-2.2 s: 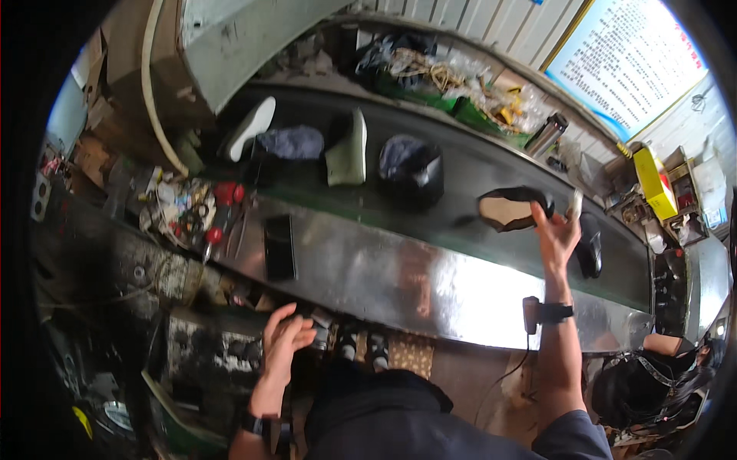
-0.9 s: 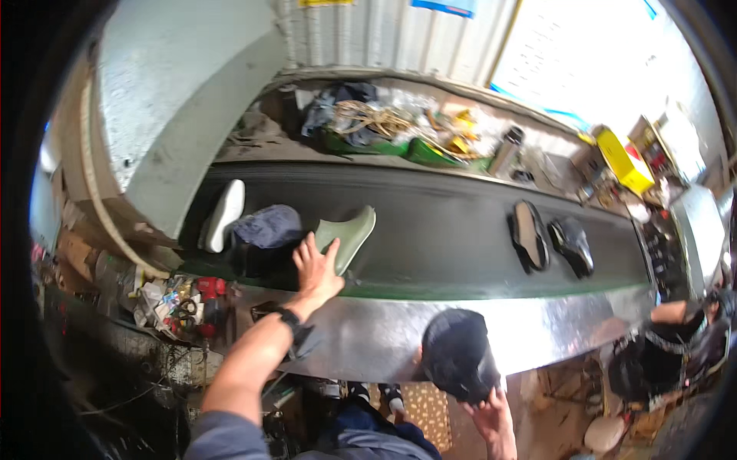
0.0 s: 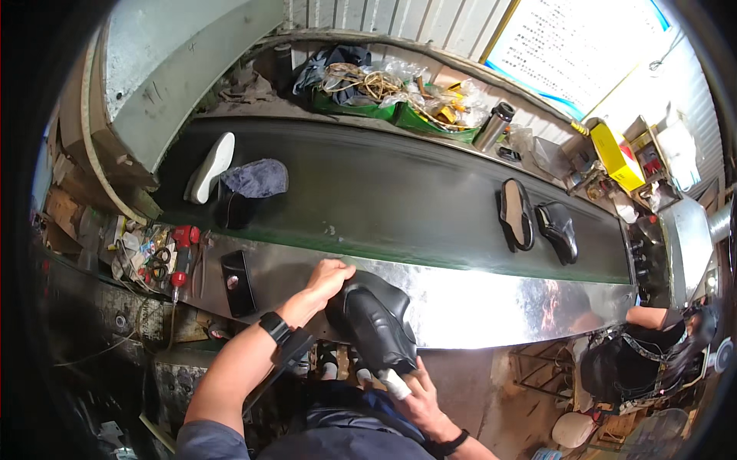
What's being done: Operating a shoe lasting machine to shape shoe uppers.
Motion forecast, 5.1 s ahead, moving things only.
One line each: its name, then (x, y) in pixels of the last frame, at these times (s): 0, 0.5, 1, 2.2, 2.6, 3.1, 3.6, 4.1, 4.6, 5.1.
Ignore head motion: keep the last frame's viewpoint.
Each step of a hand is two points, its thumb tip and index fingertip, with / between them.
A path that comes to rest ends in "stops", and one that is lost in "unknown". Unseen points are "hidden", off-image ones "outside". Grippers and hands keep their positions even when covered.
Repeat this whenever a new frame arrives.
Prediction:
black leather shoe upper: (373, 322) (381, 327) (356, 327) hidden hidden hidden hidden hidden hidden hidden
green plastic shoe last: (375, 322) (382, 346) (389, 366) hidden hidden hidden hidden hidden hidden hidden
left hand: (356, 265)/(355, 274) (364, 284)/(344, 279) (353, 288)/(336, 293) unknown
right hand: (391, 385)/(397, 370) (393, 385)/(410, 342) (395, 386)/(402, 342) outside outside outside (153, 459)/(147, 452) (143, 450)/(141, 445) (149, 443)/(152, 442) (195, 374)/(204, 369)

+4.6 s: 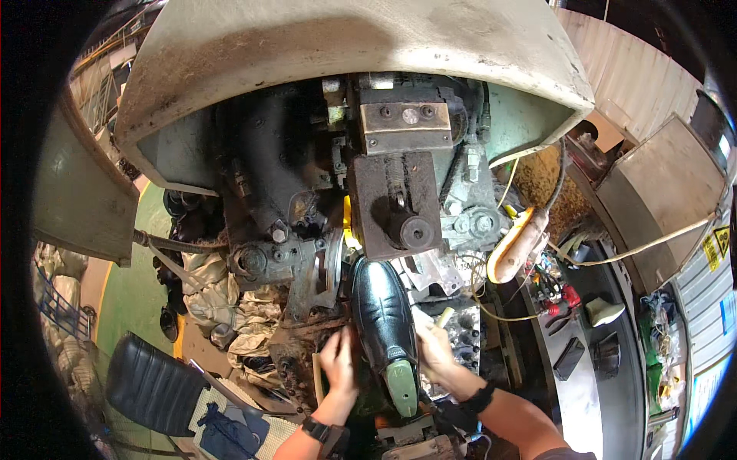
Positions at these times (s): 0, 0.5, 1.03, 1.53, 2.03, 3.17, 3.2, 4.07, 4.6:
black leather shoe upper: (606, 354) (606, 354) (606, 354) (606, 354) (606, 354) (620, 406) (611, 413) (595, 458) (611, 458)
green plastic shoe last: (603, 312) (603, 312) (603, 312) (603, 312) (603, 312) (603, 312) (603, 312) (609, 389) (599, 431)
left hand: (339, 335)/(344, 330) (321, 395)/(306, 376) (303, 374)/(286, 358) (322, 367)/(314, 347) (394, 372)/(369, 329) (565, 361)/(575, 344) (573, 360)/(582, 345) (589, 399)/(603, 399) (603, 429)/(594, 436)
right hand: (416, 319)/(408, 318) (525, 361)/(519, 362) (516, 364)/(509, 365) (517, 376)/(511, 374) (554, 427)/(552, 423) (613, 418)/(610, 421) (604, 430)/(601, 429) outside outside

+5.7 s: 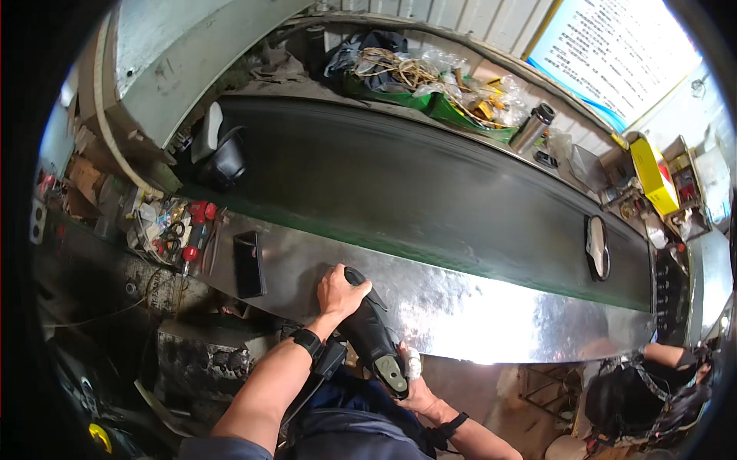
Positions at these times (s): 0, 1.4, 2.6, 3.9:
black leather shoe upper: (368, 325) outside (141, 431) hidden
green plastic shoe last: (390, 373) outside (167, 456) outside
left hand: (368, 284)/(344, 273) outside/(140, 459) (148, 444)/(148, 436) unknown
right hand: (383, 386)/(403, 347) (156, 449)/(157, 446) (140, 415)/(140, 413) outside

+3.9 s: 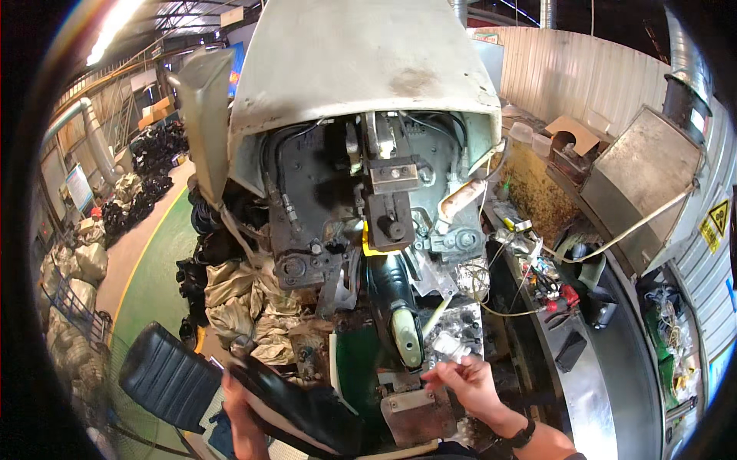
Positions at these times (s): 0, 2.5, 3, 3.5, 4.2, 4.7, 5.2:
black leather shoe upper: (389, 290) (389, 290) (387, 303) (395, 298) (545, 399) (630, 446) outside
green plastic shoe last: (405, 336) (405, 336) (397, 334) (398, 334) (649, 425) (658, 447) (687, 411)
left hand: (246, 384)/(256, 357) (360, 402)/(345, 385) (348, 382)/(335, 365) (344, 356)/(331, 341) (517, 361)/(509, 354) (545, 433)/(543, 420) (596, 377)/(605, 356)
right hand: (441, 368)/(435, 366) (450, 357)/(458, 326) (392, 355)/(436, 311) (400, 345)/(432, 309) outside/(555, 426) (629, 459)/outside (552, 445)/(572, 429)

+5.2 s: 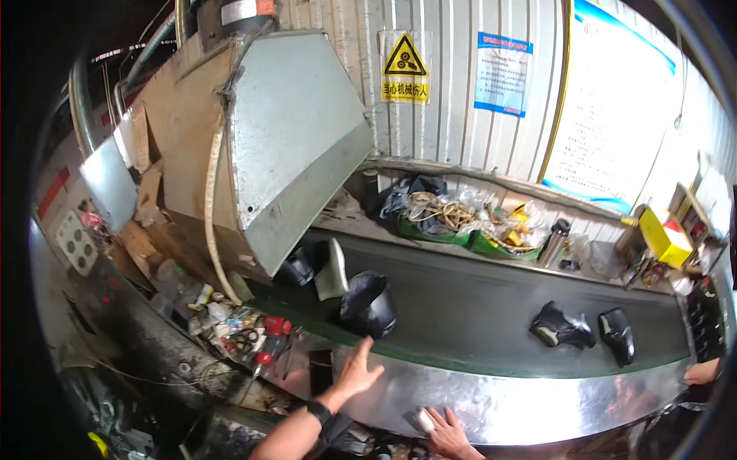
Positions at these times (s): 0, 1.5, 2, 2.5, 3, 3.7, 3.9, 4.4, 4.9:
black leather shoe upper: (367, 305) (483, 385) (451, 417) (437, 408) (443, 429) (389, 449) outside outside outside
green plastic shoe last: (332, 271) (416, 358) (431, 398) (445, 433) outside outside outside outside outside
left hand: (382, 365)/(368, 339) (415, 402)/(435, 391) (428, 368)/(433, 379) (421, 359)/(414, 363) (443, 393)/(420, 386) (346, 414)/(337, 413) (246, 447)/(243, 445) unknown
right hand: (424, 440)/(421, 418) (520, 409)/(503, 405) (481, 453)/(489, 444) (435, 454)/(473, 419) outside/(464, 445) (405, 443)/(416, 427) outside/(332, 459) outside outside

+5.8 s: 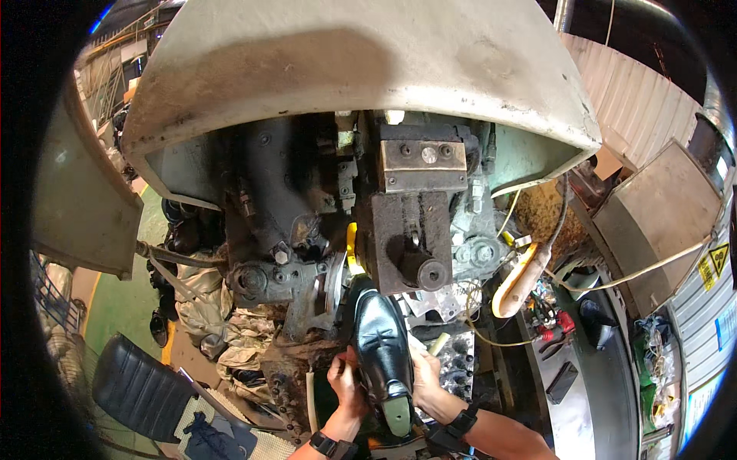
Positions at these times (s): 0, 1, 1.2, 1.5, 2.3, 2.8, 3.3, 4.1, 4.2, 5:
left hand: (346, 350)/(354, 356) (350, 348)/(361, 350) (350, 348)/(360, 347) (348, 347)/(355, 352) (317, 357)/(316, 351) (263, 403)/(261, 402) (283, 404)/(280, 404) (409, 399)/(381, 359) (404, 398)/(376, 358) (515, 446)/(524, 430)
right hand: (405, 344)/(399, 338) (411, 348)/(404, 343) (409, 348)/(402, 342) (407, 345)/(401, 342) (428, 349)/(420, 348) (498, 378)/(495, 375) (498, 389)/(496, 386) (514, 447)/(511, 444) (516, 449)/(514, 445) (537, 444)/(557, 428)

